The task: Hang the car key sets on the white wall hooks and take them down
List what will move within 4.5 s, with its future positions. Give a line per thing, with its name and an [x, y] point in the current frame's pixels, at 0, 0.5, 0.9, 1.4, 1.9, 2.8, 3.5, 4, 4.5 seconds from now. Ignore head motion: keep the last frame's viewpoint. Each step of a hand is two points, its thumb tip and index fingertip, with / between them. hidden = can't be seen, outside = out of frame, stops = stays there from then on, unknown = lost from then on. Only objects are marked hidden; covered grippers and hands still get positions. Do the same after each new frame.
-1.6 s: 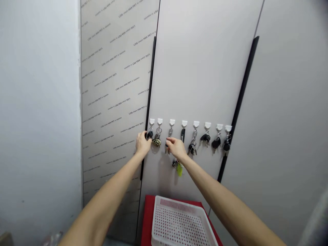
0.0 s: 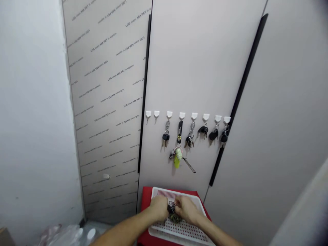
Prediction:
black-headed keys on a small ring: [169, 208] [162, 210] stops
black keys with wide silver clip: [166, 137] [166, 137] [169, 135] [176, 146] [189, 202] hidden hidden hidden hidden
key set with neon green tag and straps: [177, 154] [177, 154] [179, 154] [185, 165] [198, 214] [198, 206] stops
key bunch with long metal clasp: [190, 139] [190, 139] [190, 139] [190, 139] [190, 139] [193, 139] [198, 134] [185, 202] [189, 215]
fanned bunch of black keys: [203, 131] [203, 131] [203, 131] [203, 131] [203, 131] [203, 130] [206, 127] [188, 196] [193, 204]
left hand: [165, 212]/[166, 209] [165, 154]/[164, 151] [170, 128]/[168, 129] [176, 137]/[176, 140] [186, 191]/[186, 193] [196, 131]/[190, 129] [200, 123]/[199, 126] [186, 191]/[185, 194] [186, 201]/[186, 205]
right hand: [180, 209]/[176, 210] [179, 185]/[173, 184] [181, 131]/[181, 134] [187, 137]/[189, 143] [196, 190]/[196, 195] [209, 128]/[208, 128] [209, 127]/[209, 130] [191, 197]/[190, 197] [204, 194]/[201, 194]

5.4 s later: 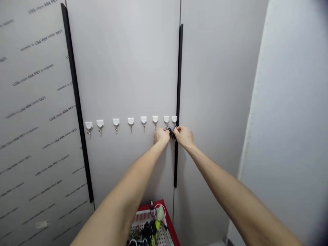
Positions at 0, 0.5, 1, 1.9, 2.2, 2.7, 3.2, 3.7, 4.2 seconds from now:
oval black car fob with keys: [169, 133] [166, 129] [169, 134] outside outside hidden hidden hidden hidden
black car key on short clip: [174, 135] [177, 121] [175, 147] outside outside outside outside [124, 242] [109, 220]
left hand: [168, 131]/[168, 132] [170, 123]/[168, 124] [169, 128]/[168, 130] [120, 237]/[122, 240] [120, 245]/[122, 244] [107, 160]/[111, 185] [102, 168]/[109, 196] [123, 242]/[125, 240] [115, 204]/[116, 206]
right hand: [176, 130]/[174, 132] [180, 116]/[178, 118] [179, 140]/[178, 143] [132, 238]/[133, 243] outside [133, 160]/[131, 182] [124, 167]/[123, 192] [128, 240]/[127, 235] [118, 207]/[116, 206]

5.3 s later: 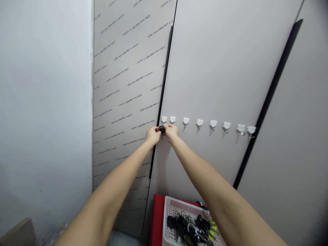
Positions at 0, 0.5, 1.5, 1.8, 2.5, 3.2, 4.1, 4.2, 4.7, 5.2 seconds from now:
key set with round gold ornament: [189, 238] [189, 238] [189, 238] [189, 238] [189, 238] [189, 238] [189, 238] [189, 238] [189, 238] [185, 213]
black keys with wide silver clip: hidden hidden [186, 200] [178, 166] [165, 152] [166, 144] [169, 142] stops
black car key on short clip: [162, 129] [162, 133] [161, 136] stops
left hand: [159, 132]/[160, 130] [159, 137]/[160, 133] [185, 206]/[189, 205] [173, 169]/[176, 168] [169, 154]/[168, 155] [170, 149]/[169, 144] [172, 147]/[171, 147] [170, 151]/[168, 148] [169, 184]/[169, 180] [182, 214]/[183, 201]
right hand: [164, 124]/[162, 127] [168, 140]/[166, 139] [189, 192]/[191, 194] [182, 160]/[184, 162] [172, 158]/[171, 156] [174, 133]/[174, 133] [183, 162]/[179, 160] [185, 186]/[182, 184] [187, 216]/[186, 217] [191, 203]/[190, 205]

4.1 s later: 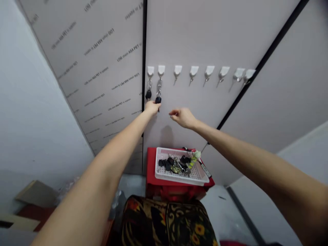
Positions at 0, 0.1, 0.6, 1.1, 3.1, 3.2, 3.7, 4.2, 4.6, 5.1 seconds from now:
black-headed keys on a small ring: [162, 163] [162, 163] [162, 163] [162, 163] [162, 163] [162, 163] [162, 163] [168, 167] [169, 171] [183, 134]
key set with round gold ornament: [175, 169] [175, 169] [175, 169] [173, 156] [172, 96] stops
left hand: [161, 105]/[160, 104] [160, 109]/[157, 106] [159, 138]/[159, 136] [171, 157]/[172, 149] [168, 98]/[166, 94] [168, 102]/[164, 97] [161, 154]/[161, 152] [163, 158]/[164, 156] [163, 159]/[164, 157] [180, 137]/[182, 134]
right hand: [172, 118]/[169, 116] [174, 138]/[171, 137] [175, 158]/[174, 158] [179, 149]/[177, 150] unknown

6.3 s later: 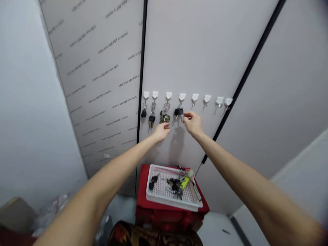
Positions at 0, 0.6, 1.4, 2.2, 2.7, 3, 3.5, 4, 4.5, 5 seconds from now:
key bunch with long metal clasp: [177, 191] [177, 191] [177, 191] [177, 191] [177, 191] [177, 191] [182, 171] [184, 161] [201, 132] [199, 122]
oval black car fob with keys: [153, 182] [151, 184] [187, 118] [190, 113] stops
left hand: [170, 131]/[170, 124] [154, 169]/[156, 166] [186, 123]/[186, 116] [186, 125]/[183, 120] [171, 161]/[171, 157] [169, 170]/[170, 167] [180, 177]/[181, 176] [179, 153]/[180, 158] [199, 134]/[197, 128] [201, 130]/[201, 123]
right hand: [183, 119]/[180, 116] [156, 181]/[154, 182] [195, 111]/[195, 111] [200, 113]/[198, 110] [182, 191]/[176, 185] [181, 190]/[178, 191] [184, 163]/[183, 164] [189, 157]/[185, 155] [205, 122]/[202, 125] [204, 109]/[203, 112]

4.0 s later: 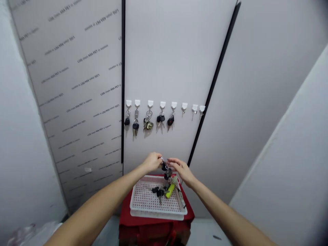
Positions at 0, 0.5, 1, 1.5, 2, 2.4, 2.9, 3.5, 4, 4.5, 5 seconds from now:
key bunch with long metal clasp: [166, 169] [180, 139] [179, 129] stops
fanned bunch of black keys: [158, 191] [158, 191] [158, 191] [158, 191] [154, 192] [162, 178] [179, 158] [190, 136] [196, 116] [193, 120] [193, 120]
left hand: [161, 161]/[163, 166] [178, 140]/[177, 134] [180, 137]/[180, 130] [160, 167]/[161, 161] [152, 183]/[153, 179] [163, 182]/[165, 179] [180, 157]/[183, 156] [187, 142]/[190, 134] [195, 126]/[197, 118] [189, 135]/[189, 126] [161, 183]/[162, 176]
right hand: [169, 164]/[167, 162] [182, 128]/[180, 131] [181, 117]/[180, 119] [172, 164]/[169, 163] [160, 193]/[156, 191] [163, 173]/[161, 172] [181, 156]/[179, 157] [195, 131]/[194, 135] [198, 110]/[198, 113] [200, 116]/[198, 117] [172, 179]/[174, 176]

